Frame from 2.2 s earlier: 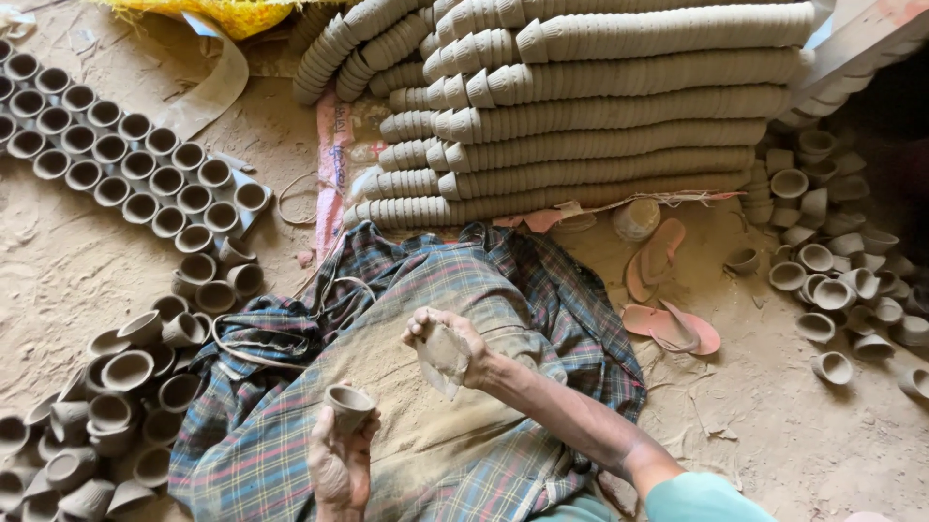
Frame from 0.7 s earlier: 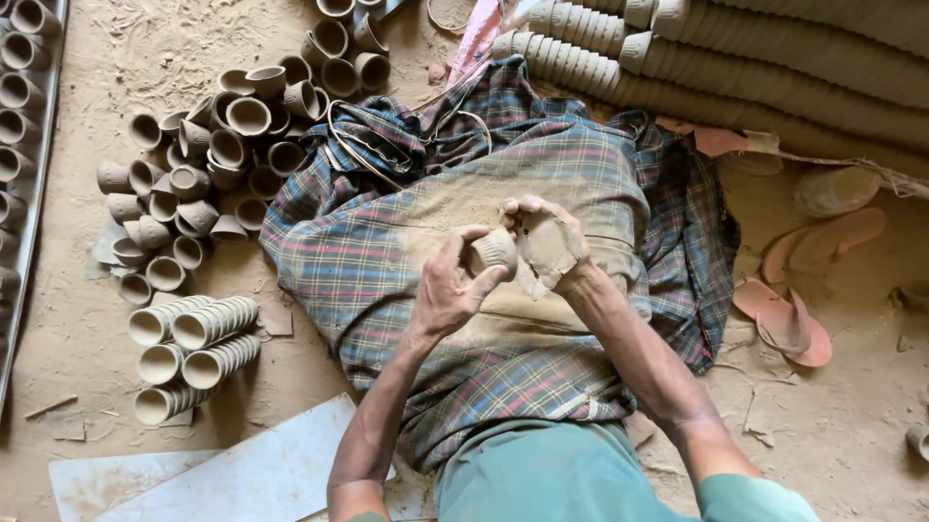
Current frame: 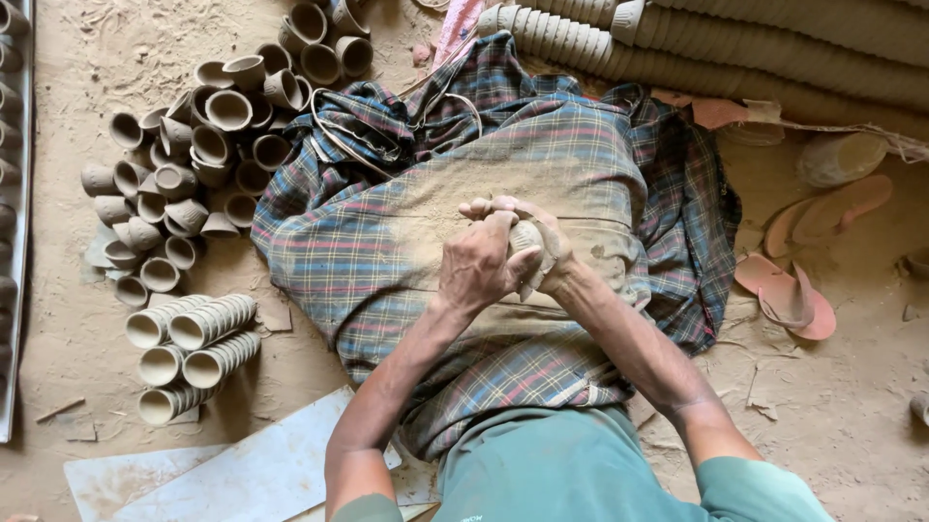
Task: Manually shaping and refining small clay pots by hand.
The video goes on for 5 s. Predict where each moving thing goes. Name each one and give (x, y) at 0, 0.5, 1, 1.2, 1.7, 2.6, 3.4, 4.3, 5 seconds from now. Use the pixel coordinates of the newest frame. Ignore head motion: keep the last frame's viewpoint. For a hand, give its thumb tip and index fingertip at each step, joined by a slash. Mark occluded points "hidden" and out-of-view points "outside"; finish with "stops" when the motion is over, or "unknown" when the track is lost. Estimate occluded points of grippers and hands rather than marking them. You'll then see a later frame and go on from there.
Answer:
small ribbed clay cup: (524, 244) (510, 240) (511, 243) (468, 214) (461, 226) (460, 224) (463, 218) stops
dusty sanding pad: (540, 252) (524, 246) (532, 249) (531, 222) (529, 232) (527, 228) (534, 224) stops
left hand: (539, 247)/(510, 223) (501, 221)/(510, 227) (522, 257)/(509, 228) (451, 198)/(470, 192) (433, 199)/(469, 210) (436, 195)/(465, 200) (440, 188)/(471, 201) (447, 190)/(475, 196) (448, 192)/(476, 196)
right hand: (509, 198)/(500, 209) (518, 216)/(504, 229) (507, 181)/(497, 191) (512, 187)/(504, 197) (501, 202)/(492, 193) (491, 213)/(491, 207) (485, 221)/(483, 204) (504, 186)/(500, 182) (514, 182)/(515, 184)

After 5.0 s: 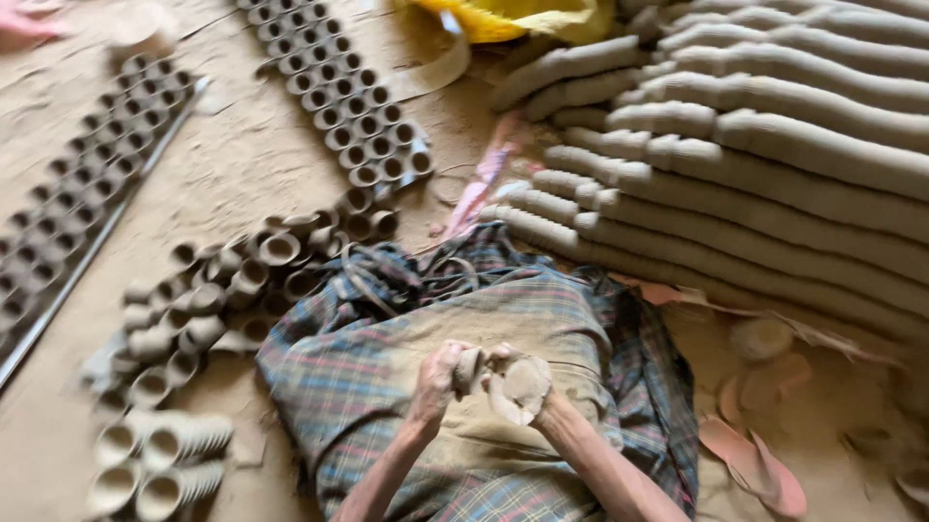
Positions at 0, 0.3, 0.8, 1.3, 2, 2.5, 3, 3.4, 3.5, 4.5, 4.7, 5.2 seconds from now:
small ribbed clay cup: (469, 371) (476, 373) (408, 261) (412, 273) (489, 383) (509, 397) (504, 399) (506, 402) (507, 402) (492, 394) (482, 390) (499, 397)
left hand: (455, 346)/(475, 354) (461, 346)/(481, 352) (389, 240)/(402, 232) (392, 266)/(410, 250) (489, 389)/(491, 361) (510, 417)/(518, 382) (506, 416)/(515, 379) (506, 420)/(516, 385) (508, 421)/(518, 387) (503, 383)/(498, 367) (490, 373)/(492, 370) (515, 400)/(499, 374)
right hand: (502, 354)/(503, 355) (516, 347)/(514, 354) (511, 368)/(517, 361) (512, 362)/(516, 365) (484, 387)/(484, 386) (487, 394)/(482, 379) (489, 391)/(487, 380) (514, 414)/(487, 378) (527, 408)/(494, 368) (484, 395)/(483, 380) (486, 387)/(488, 382) (477, 392)/(473, 377)

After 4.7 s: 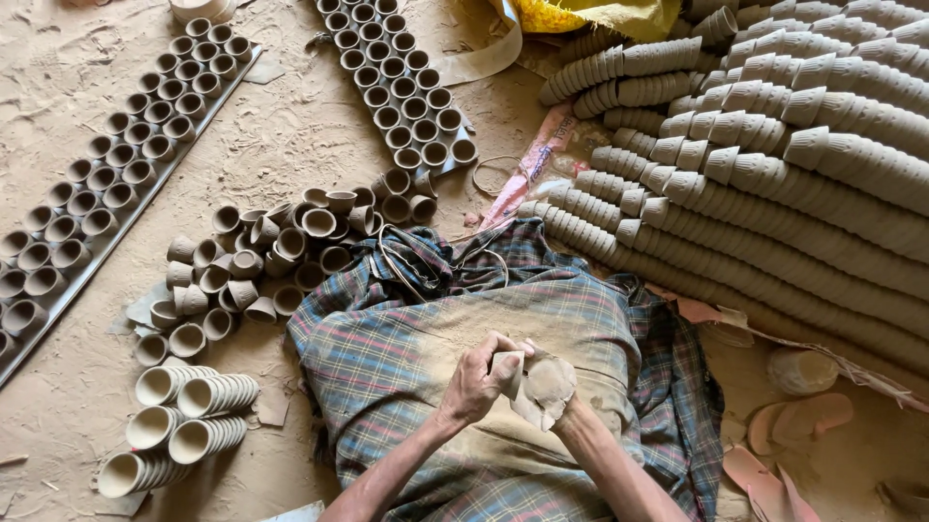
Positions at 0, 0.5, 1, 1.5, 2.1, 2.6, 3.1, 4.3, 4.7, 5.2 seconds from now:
small ribbed clay cup: (507, 373) (524, 381) (529, 384) (521, 381) (518, 380) (514, 383) (510, 380) (486, 347) (350, 197) (514, 380)
left hand: (518, 356)/(518, 354) (539, 386)/(526, 359) (550, 407)/(522, 368) (531, 378)/(516, 361) (530, 371)/(524, 360) (528, 374)/(517, 361) (522, 367)/(513, 358) (465, 318)/(485, 329) (278, 188)/(343, 172) (529, 385)/(511, 359)
right hand: (508, 372)/(510, 367) (499, 376)/(495, 360) (496, 393)/(490, 360) (493, 374)/(489, 367) (526, 350)/(528, 360) (523, 338)/(530, 357) (528, 337)/(530, 354) (526, 341)/(533, 353) (534, 344)/(538, 362) (520, 353)/(516, 360)

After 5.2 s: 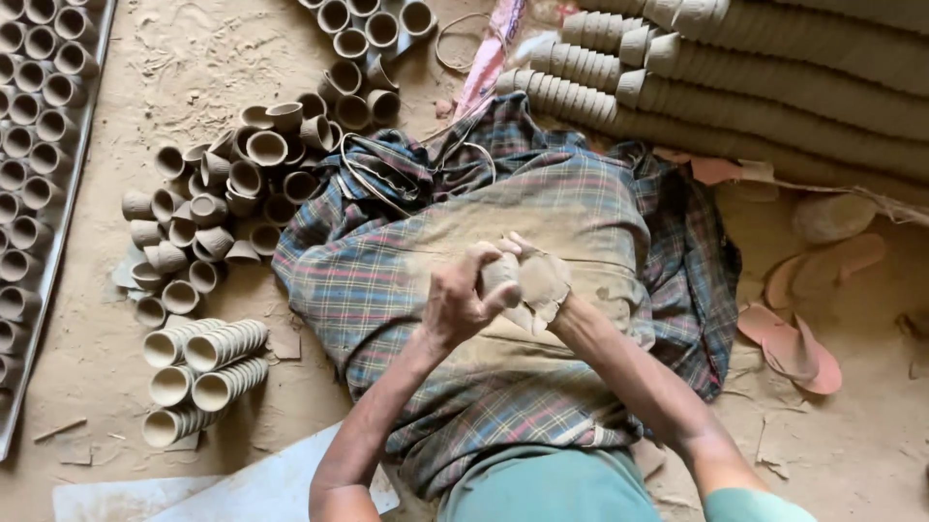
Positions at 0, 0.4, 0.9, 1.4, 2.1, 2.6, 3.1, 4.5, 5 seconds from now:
small ribbed clay cup: (499, 278) (528, 285) (521, 272) (525, 283) (524, 266) (491, 252) (536, 277) (514, 268) (542, 277)
dusty sanding pad: (539, 287) (547, 293) (531, 277) (546, 289) (541, 265) (534, 271) (554, 288) (548, 276) (560, 283)
left hand: (515, 283)/(494, 255) (542, 278)/(521, 260) (509, 255)/(520, 275) (539, 279)/(520, 253) (527, 258)/(518, 241) (498, 250)/(495, 238) (538, 274)/(528, 256) (520, 270)/(512, 248) (555, 275)/(530, 257)
right hand: (508, 243)/(504, 252) (525, 236)/(491, 247) (525, 253)/(513, 260) (518, 235)/(491, 253) (535, 209)/(504, 217) (522, 227)/(498, 239) (531, 229)/(527, 242) (533, 229)/(522, 247) (534, 224)/(493, 237)

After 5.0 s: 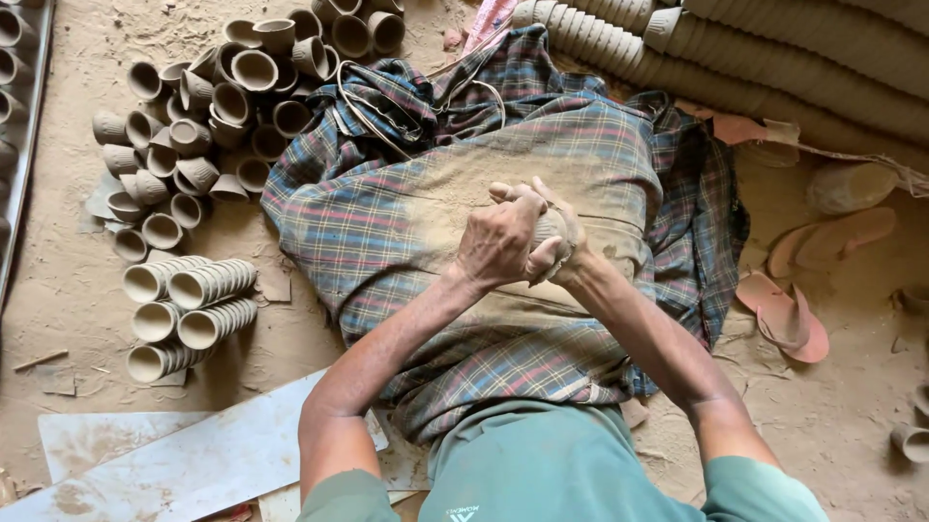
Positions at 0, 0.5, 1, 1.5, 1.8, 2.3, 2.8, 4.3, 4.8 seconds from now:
small ribbed clay cup: (546, 235) (531, 237) (536, 229) (525, 213) (528, 219) (534, 235) (525, 228) (529, 246) (527, 214)
dusty sanding pad: (562, 241) (544, 242) (558, 225) (542, 227) (543, 234) (552, 229) (532, 247) (548, 237) (550, 227)
left hand: (560, 234)/(534, 212) (530, 209)/(542, 216) (558, 251)/(539, 208) (527, 197)/(526, 203) (532, 205)/(533, 197) (551, 250)/(526, 207) (526, 205)/(539, 199) (545, 287)/(530, 239) (531, 199)/(538, 187)
right hand: (540, 177)/(495, 188) (551, 199)/(533, 207) (527, 171)/(506, 188) (536, 194)/(525, 192) (551, 205)/(526, 204) (535, 175)/(506, 187) (509, 233)/(504, 208) (523, 180)/(505, 189) (584, 179)/(545, 185)

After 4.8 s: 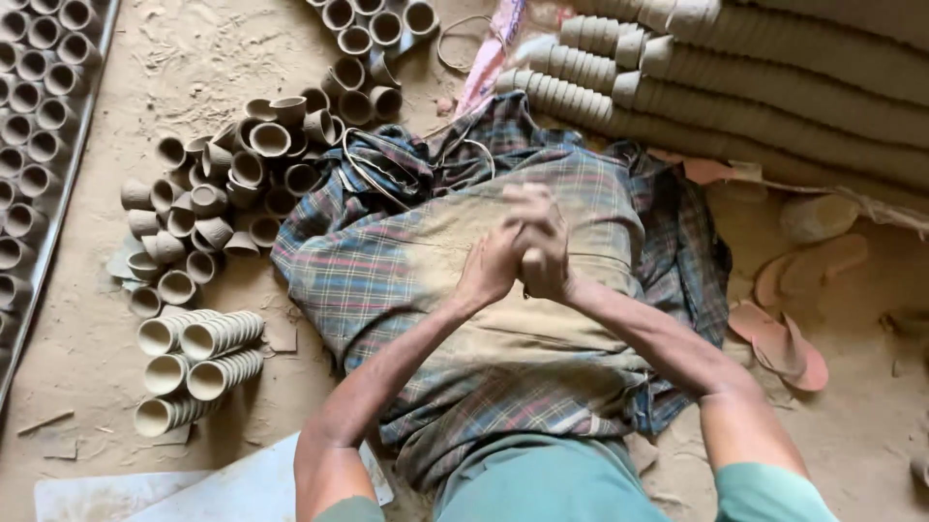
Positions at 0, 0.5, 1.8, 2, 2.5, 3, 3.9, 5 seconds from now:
dusty sanding pad: (544, 262) (545, 253) (549, 244) (547, 245) (543, 246) (541, 247) (539, 249) hidden
left hand: (524, 234)/(531, 224) (520, 255)/(496, 227) (536, 229)/(532, 224) (523, 231)/(530, 225) (542, 275)/(525, 234) (528, 248)/(535, 236) (524, 221)/(528, 222) (537, 234)/(542, 251)
right hand: (570, 214)/(536, 220) (540, 195)/(531, 214) (555, 196)/(535, 210) (515, 255)/(502, 235) (534, 207)/(511, 227) (533, 250)/(525, 238) (564, 183)/(543, 208) (538, 252)/(528, 249)

